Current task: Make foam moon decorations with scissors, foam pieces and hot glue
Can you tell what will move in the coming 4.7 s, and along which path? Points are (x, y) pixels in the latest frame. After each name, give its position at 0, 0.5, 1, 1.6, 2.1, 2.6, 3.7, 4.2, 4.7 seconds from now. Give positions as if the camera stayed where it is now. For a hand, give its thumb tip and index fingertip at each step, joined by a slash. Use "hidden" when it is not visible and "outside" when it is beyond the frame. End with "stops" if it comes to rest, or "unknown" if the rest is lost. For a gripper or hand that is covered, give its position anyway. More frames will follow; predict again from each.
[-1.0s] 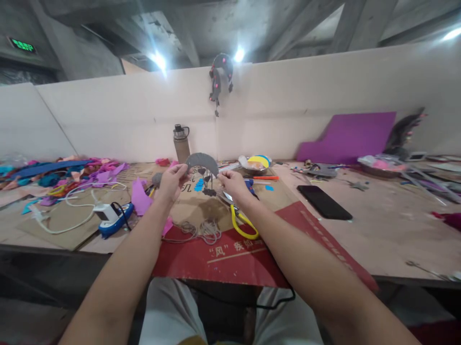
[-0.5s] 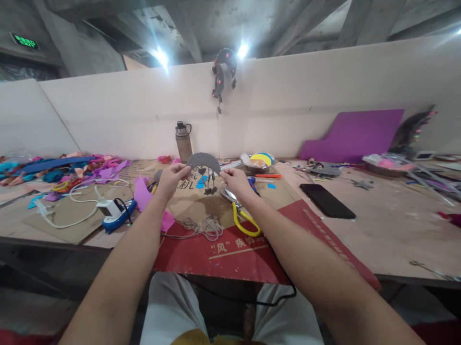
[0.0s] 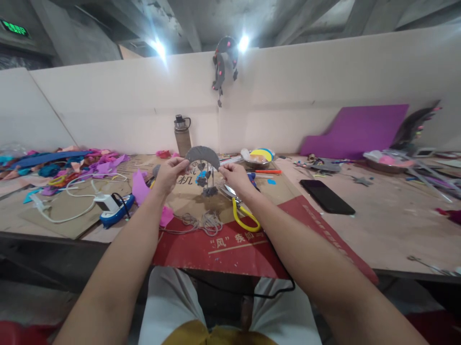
gray foam moon with dangling stars: (203, 154) (203, 154) (203, 154) (194, 157) (195, 172) (193, 158) (194, 175) (192, 174) (196, 155)
left hand: (189, 162)/(188, 165) (189, 162)/(188, 166) (190, 162)/(188, 167) (178, 170)/(176, 172) (186, 180)/(181, 182) (182, 165)/(181, 170) (184, 180)/(184, 179) (186, 177)/(183, 181) (187, 156)/(188, 158)
right hand: (219, 168)/(223, 173) (219, 168)/(222, 174) (219, 167)/(222, 173) (213, 170)/(217, 173) (210, 181)/(215, 185) (209, 171)/(210, 176) unknown

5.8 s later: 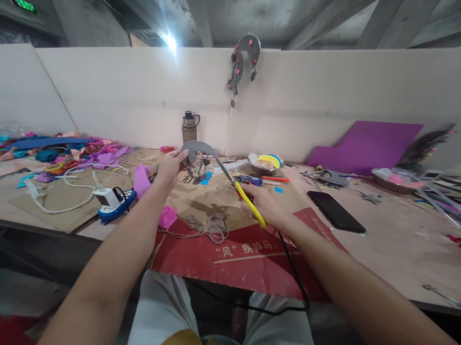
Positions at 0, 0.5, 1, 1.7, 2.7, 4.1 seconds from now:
scissors with yellow and red handles: (240, 190) (241, 190) (237, 180) (239, 184) (240, 184) (243, 188)
right hand: (243, 204)/(233, 197) (245, 202)/(234, 196) (233, 190)/(228, 178) (234, 194)/(228, 186) (233, 192)/(227, 185) (238, 197)/(234, 196)

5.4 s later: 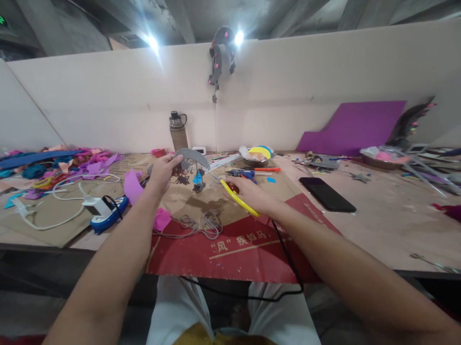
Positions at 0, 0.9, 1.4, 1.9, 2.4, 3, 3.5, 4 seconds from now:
scissors with yellow and red handles: (229, 190) (227, 188) (226, 194) (225, 190) (226, 183) stops
left hand: (184, 156)/(183, 162) (188, 159)/(187, 161) (189, 159)/(187, 162) (189, 159)/(188, 163) (191, 152)/(191, 157) (196, 154)/(195, 160) stops

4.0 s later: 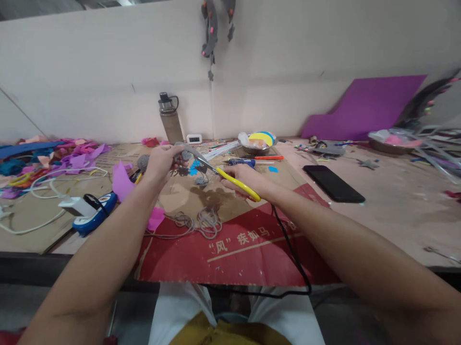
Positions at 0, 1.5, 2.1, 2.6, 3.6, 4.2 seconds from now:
gray foam moon with dangling stars: (190, 149) (194, 147) (193, 148) (188, 144) (184, 146) (184, 172)
scissors with yellow and red handles: (225, 175) (229, 175) (227, 178) (223, 193) (234, 200) (234, 200)
left hand: (185, 146)/(184, 151) (181, 145)/(181, 149) (180, 147)/(178, 151) (177, 146)/(174, 150) (170, 146)/(170, 148) (178, 175)/(173, 176)
right hand: (224, 185)/(219, 184) (220, 182)/(225, 185) (219, 185)/(218, 186) (222, 197)/(215, 193) (196, 161)/(200, 168) (201, 169)/(199, 174)

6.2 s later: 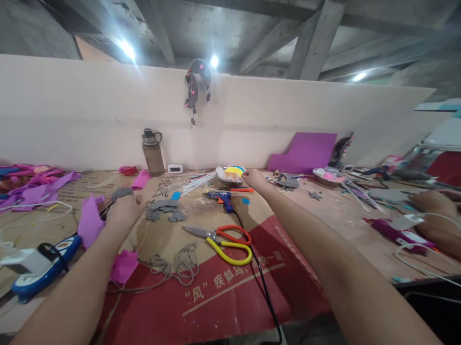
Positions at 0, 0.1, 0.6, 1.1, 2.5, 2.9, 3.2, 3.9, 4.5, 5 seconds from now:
stacked yellow and blue foam crescents: (235, 170) (235, 169) (233, 169) (238, 159) (256, 209) stops
small bag of ochre clay: hidden hidden hidden (235, 175) (235, 175) (234, 174) (236, 168) (243, 161) (237, 158) (238, 157)
right hand: (244, 177)/(241, 180) (242, 177)/(240, 177) (239, 177)/(240, 167) (241, 161)/(243, 161) (249, 173)/(247, 175) (234, 179)/(233, 169) (239, 170)/(237, 166) (248, 165)/(245, 160) (240, 162)/(239, 162) (239, 159)/(240, 160)

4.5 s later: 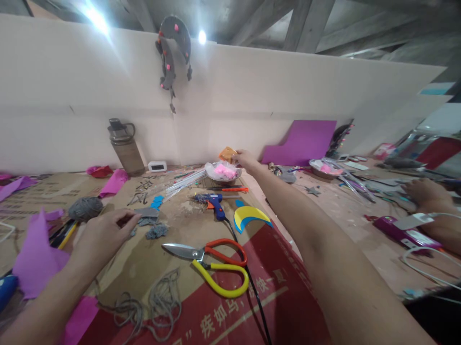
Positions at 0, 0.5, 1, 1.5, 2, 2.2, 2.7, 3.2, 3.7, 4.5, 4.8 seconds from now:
small bag of ochre clay: (228, 153) (230, 153) (200, 159) (224, 169) (226, 159) (227, 149) (202, 161) (226, 160) (225, 172) stops
clear bag of bright orange clay: (222, 158) (223, 158) (198, 176) (178, 187) (184, 181) (184, 173) (198, 177) (166, 197) (137, 200) (143, 207) (143, 206)
right hand: (231, 158)/(230, 158) (231, 155)/(232, 156) (208, 164)/(206, 162) (228, 170)/(227, 169) (231, 162)/(229, 160) (230, 153)/(229, 151) (206, 167)/(207, 166) (230, 162)/(232, 159) (238, 205)/(242, 203) (247, 196)/(244, 198) (244, 194)/(242, 196)

